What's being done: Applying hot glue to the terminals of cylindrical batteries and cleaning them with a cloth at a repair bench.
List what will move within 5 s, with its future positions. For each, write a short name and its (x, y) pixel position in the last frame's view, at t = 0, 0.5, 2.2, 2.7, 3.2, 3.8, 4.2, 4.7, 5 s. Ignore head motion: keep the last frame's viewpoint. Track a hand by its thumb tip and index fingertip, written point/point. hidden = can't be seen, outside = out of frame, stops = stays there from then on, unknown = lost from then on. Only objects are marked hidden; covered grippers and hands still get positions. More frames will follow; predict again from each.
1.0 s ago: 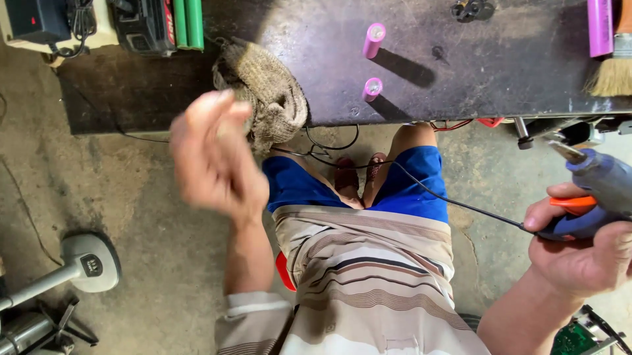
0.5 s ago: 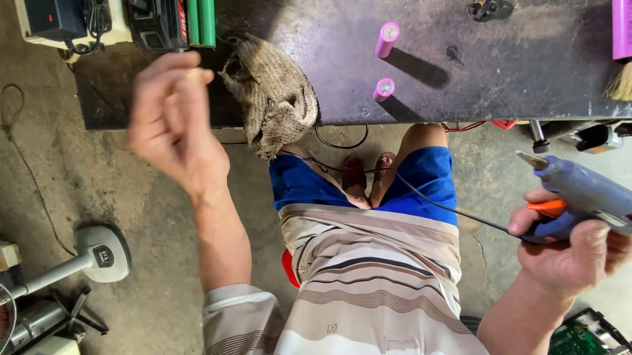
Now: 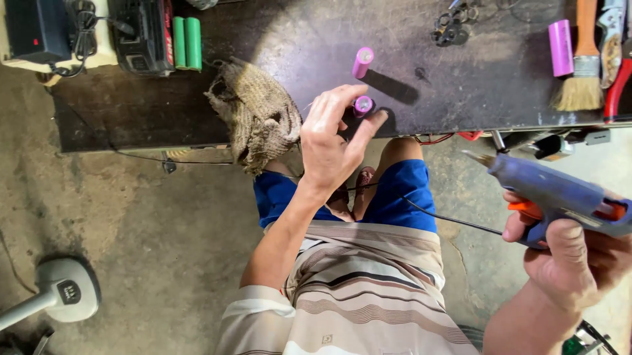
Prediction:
blue hot glue gun: (555, 195) (472, 127) hidden hidden (444, 103) (441, 105) (439, 105) (453, 105) (465, 106)
right hand: (565, 224)/(565, 193) (461, 155)/(489, 120) unknown

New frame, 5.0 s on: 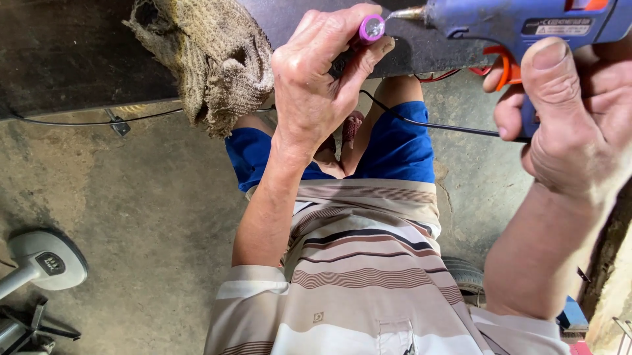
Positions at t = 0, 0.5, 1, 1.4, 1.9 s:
blue hot glue gun: (518, 25) (498, 41) (498, 39) (548, 34) (527, 2)
left hand: (384, 37)/(377, 22) (383, 40)/(376, 20) (384, 38)/(376, 18) (385, 31)/(374, 7) (381, 33)/outside
right hand: (545, 40)/(527, 56) (510, 63)/(499, 53) (510, 59)/(491, 55) (576, 61)/(543, 59) (498, 28)/(546, 50)

